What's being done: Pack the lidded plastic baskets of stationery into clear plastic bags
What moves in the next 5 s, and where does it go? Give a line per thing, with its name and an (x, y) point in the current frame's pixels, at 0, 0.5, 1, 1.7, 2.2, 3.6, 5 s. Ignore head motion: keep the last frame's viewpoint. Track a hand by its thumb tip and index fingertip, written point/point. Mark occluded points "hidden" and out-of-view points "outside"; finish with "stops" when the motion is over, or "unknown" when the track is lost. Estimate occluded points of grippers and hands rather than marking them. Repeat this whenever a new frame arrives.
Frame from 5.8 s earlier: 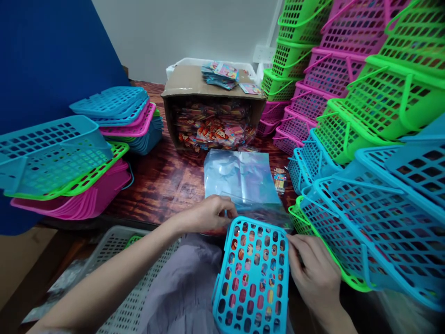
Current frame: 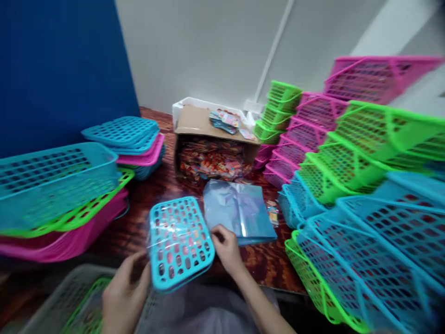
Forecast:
blue lidded basket of stationery: (179, 241) (176, 244) (176, 248) (180, 244) (176, 222) (184, 222) (189, 229)
clear plastic bag: (175, 221) (169, 223) (169, 228) (175, 230) (174, 211) (179, 216) (187, 228)
left hand: (152, 263)/(147, 255) (149, 261)/(152, 263) (144, 262)/(151, 266) (149, 297)/(153, 282) (145, 254)/(149, 264) (168, 261)/(170, 274) (138, 235)/(144, 230)
right hand: (211, 235)/(209, 239) (202, 247)/(199, 241) (199, 241)/(200, 248) (212, 256)/(207, 245) (213, 227)/(204, 229) (219, 224)/(215, 221) (219, 269)/(217, 268)

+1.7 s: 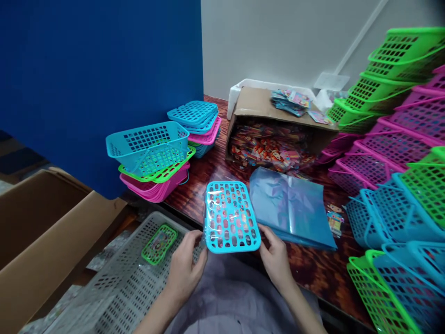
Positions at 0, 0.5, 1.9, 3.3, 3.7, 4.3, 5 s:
blue lidded basket of stationery: (230, 216) (229, 196) (235, 198) (239, 206) (237, 209) (238, 209) (233, 205)
clear plastic bag: (227, 203) (228, 187) (232, 192) (238, 205) (236, 211) (238, 210) (234, 208)
left hand: (204, 248)/(207, 238) (203, 214)/(205, 224) (220, 226)/(220, 237) (200, 198)/(203, 196) (251, 204)/(253, 190) (216, 246)/(214, 245) (216, 242)/(212, 251)
right hand: (257, 237)/(253, 226) (263, 211)/(252, 211) (267, 210)/(263, 207) (263, 252)/(259, 251) (260, 244)/(254, 237) (261, 244)/(253, 242) (266, 241)/(259, 244)

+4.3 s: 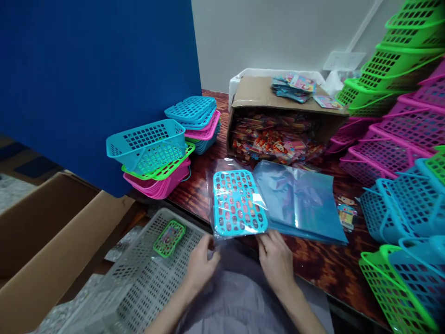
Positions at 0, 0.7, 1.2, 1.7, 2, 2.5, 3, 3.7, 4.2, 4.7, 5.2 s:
blue lidded basket of stationery: (238, 202) (234, 198) (234, 197) (233, 192) (232, 189) (232, 192) (232, 197) (230, 197) stops
clear plastic bag: (237, 203) (234, 201) (233, 200) (231, 197) (231, 197) (231, 198) (233, 198) (229, 202) (233, 199) stops
left hand: (216, 239)/(215, 238) (216, 235)/(212, 244) (220, 237)/(222, 240) (221, 238)/(222, 247) (224, 244)/(224, 241) (224, 156)/(220, 161) (201, 178)/(200, 190) (188, 208)/(190, 210) (184, 206)/(181, 213) (195, 173)/(193, 180) (246, 220)/(254, 193)
right hand: (262, 237)/(254, 235) (267, 234)/(261, 237) (234, 235)/(231, 232) (232, 228)/(232, 227) (234, 230)/(233, 225) (239, 227)/(241, 218) (259, 201)/(258, 200) (270, 221)/(269, 223) (285, 220)/(283, 223) (276, 183)/(275, 187) (265, 192)/(261, 199)

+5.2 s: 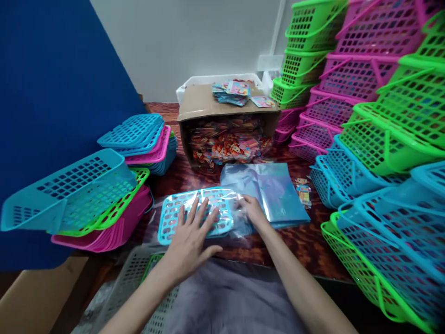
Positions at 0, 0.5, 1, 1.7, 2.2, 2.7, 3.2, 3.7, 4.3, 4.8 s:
blue lidded basket of stationery: (196, 215) (191, 215) (192, 215) (196, 214) (196, 214) (196, 214) (196, 214) (197, 216) (200, 216) (205, 215)
pink cartoon label card: (261, 101) (261, 101) (261, 101) (261, 101) (259, 101) (268, 92) (266, 203) (236, 217) (215, 215) (209, 212)
left hand: (218, 240)/(218, 209) (211, 231)/(220, 211) (213, 232)/(220, 211) (188, 231)/(186, 207) unknown
right hand: (233, 199)/(232, 207) (243, 206)/(238, 207) (244, 233)/(243, 242) (269, 170)/(267, 177) (269, 88)/(273, 92) (275, 89)/(277, 90) (264, 195)/(266, 191) (236, 211)/(236, 203) (228, 215)/(234, 210) (212, 212)/(220, 185)

